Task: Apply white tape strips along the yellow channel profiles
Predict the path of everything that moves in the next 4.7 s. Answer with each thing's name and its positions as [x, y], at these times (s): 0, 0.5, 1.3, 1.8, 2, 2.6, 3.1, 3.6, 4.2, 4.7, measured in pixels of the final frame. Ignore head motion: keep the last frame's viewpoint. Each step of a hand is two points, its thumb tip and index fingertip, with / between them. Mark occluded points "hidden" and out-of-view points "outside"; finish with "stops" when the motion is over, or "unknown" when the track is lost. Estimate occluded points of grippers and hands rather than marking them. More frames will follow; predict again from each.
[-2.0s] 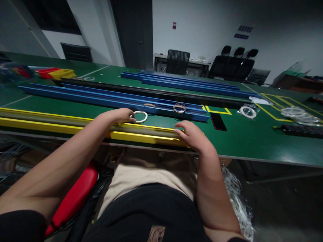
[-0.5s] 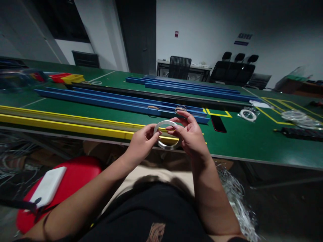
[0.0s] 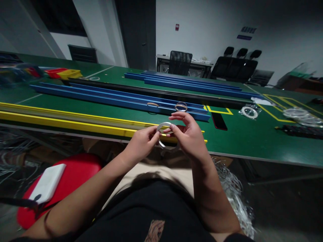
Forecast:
white tape roll: [168, 135] [162, 133] [164, 139] [171, 138] [168, 146] [165, 144] [172, 141] [171, 138] [169, 136] [172, 135]
left hand: [161, 133]/[164, 130] [159, 129]/[159, 127] [152, 135]/[156, 140] [157, 138]/[159, 139] [160, 142]/[163, 145] [160, 142]/[162, 144] [162, 141]/[163, 145] [163, 135]/[165, 137] [159, 133]/[160, 136] [159, 133]/[161, 134]
right hand: [170, 125]/[172, 115] [167, 129]/[164, 131] [176, 136]/[174, 146] [183, 138]/[179, 143] [172, 142]/[171, 146] [175, 148]/[170, 148] [181, 141]/[177, 146] [183, 136]/[178, 141] [182, 136]/[176, 139] [185, 139]/[178, 139]

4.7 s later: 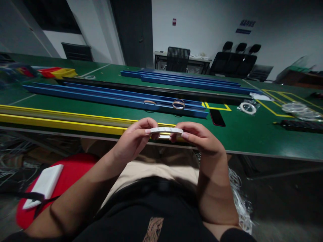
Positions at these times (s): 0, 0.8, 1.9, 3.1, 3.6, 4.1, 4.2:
white tape roll: [166, 132] [169, 142] [153, 119] [149, 114] [147, 113] [143, 112] [146, 113]
long yellow channel profile: [80, 123] [80, 123] [83, 122] [98, 124] [109, 125] [151, 132] [153, 132]
left hand: [153, 131]/[156, 131] [163, 145]/[166, 144] [142, 114]/[137, 112] [142, 109]/[135, 109] [139, 108]/[132, 107] [135, 107]/[130, 106] [139, 107]/[133, 106]
right hand: [180, 136]/[173, 136] [180, 140]/[172, 140] [170, 136]/[172, 123] [219, 145]/[219, 132] [177, 142]/[184, 128] [232, 145]/[234, 134] [216, 139]/[218, 129]

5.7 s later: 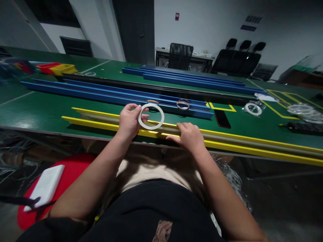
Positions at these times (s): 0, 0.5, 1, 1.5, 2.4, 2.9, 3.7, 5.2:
white tape roll: [151, 116] [163, 121] [177, 125] [173, 124] [187, 126] [209, 129] [210, 134] [231, 136]
long yellow channel profile: [204, 138] [237, 143] [246, 144] [246, 144] [246, 144] [246, 144] [246, 144] [259, 144]
left hand: [143, 105]/[137, 107] [158, 109]/[151, 110] [173, 111]/[165, 114] [155, 117]/[149, 118] [134, 121]/[129, 122] [156, 125]/[152, 127] [143, 128]/[139, 130] [187, 135]/[186, 133]
right hand: [168, 137]/[178, 127] [208, 142]/[211, 131] [211, 132]/[212, 127] [169, 136]/[174, 136] [183, 132]/[188, 135] [212, 133]/[212, 136] [205, 135]/[211, 134] [203, 135]/[207, 133]

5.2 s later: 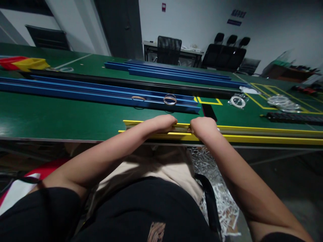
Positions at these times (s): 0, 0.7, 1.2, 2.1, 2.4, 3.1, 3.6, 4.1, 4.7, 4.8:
white tape roll: [216, 129] [201, 132] [206, 132] [216, 132] [218, 131] [224, 130] [219, 129] stops
long yellow channel profile: [235, 135] [188, 134] [180, 134] [144, 133] [131, 132] [123, 131] [108, 132] [91, 129] [102, 129] [102, 129]
left hand: [174, 130]/[174, 129] [123, 129]/[120, 129] [147, 131]/[148, 129] [143, 129]/[141, 129] [120, 127]/[117, 127] [177, 130]/[176, 128] [150, 129]/[147, 129] [131, 126]/[128, 126] [182, 129]/[182, 127] [183, 129]/[183, 127]
right hand: [190, 129]/[194, 127] [190, 129]/[195, 127] [187, 130]/[191, 128] [201, 128]/[204, 126] [194, 128]/[206, 126] [194, 130]/[200, 127] [206, 126]/[205, 125] unknown

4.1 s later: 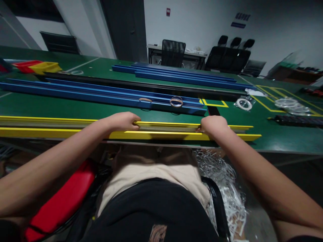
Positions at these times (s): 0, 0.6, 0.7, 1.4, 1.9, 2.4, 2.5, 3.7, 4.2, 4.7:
white tape roll: [229, 130] [228, 129] [229, 129] [230, 130] [230, 131] hidden hidden [195, 126] [199, 123] [199, 125]
long yellow channel profile: [103, 130] [113, 130] [113, 130] [93, 130] [101, 131] [102, 131] [97, 130] [87, 129] stops
left hand: [140, 127]/[137, 127] [189, 131]/[189, 129] [190, 131]/[189, 129] [152, 129]/[151, 127] [196, 132]/[192, 130] [182, 129]/[179, 128] [175, 128]/[172, 128] [179, 131]/[177, 129] [181, 131]/[177, 129] [182, 131]/[180, 129]

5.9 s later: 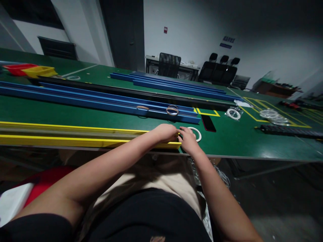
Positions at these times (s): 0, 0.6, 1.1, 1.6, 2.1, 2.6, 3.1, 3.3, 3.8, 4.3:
long yellow channel profile: [78, 136] [80, 136] [78, 136] [97, 137] [103, 126] [102, 130] [101, 130] [99, 128] [93, 127] [90, 126]
left hand: [176, 138]/[176, 135] [176, 136]/[174, 133] [144, 146]/[145, 131] [164, 148]/[164, 135] [172, 145]/[173, 135] [170, 147]/[175, 139] [169, 149]/[176, 138] [170, 147]/[174, 136] [171, 147]/[174, 132] [171, 146]/[174, 133]
right hand: [180, 135]/[177, 130] [182, 132]/[179, 127] [172, 146]/[175, 133] [192, 148]/[194, 136] [184, 151]/[186, 137] [183, 154]/[186, 141] [182, 154]/[186, 140] [180, 152]/[185, 138] [186, 138]/[185, 136] [189, 140]/[185, 135]

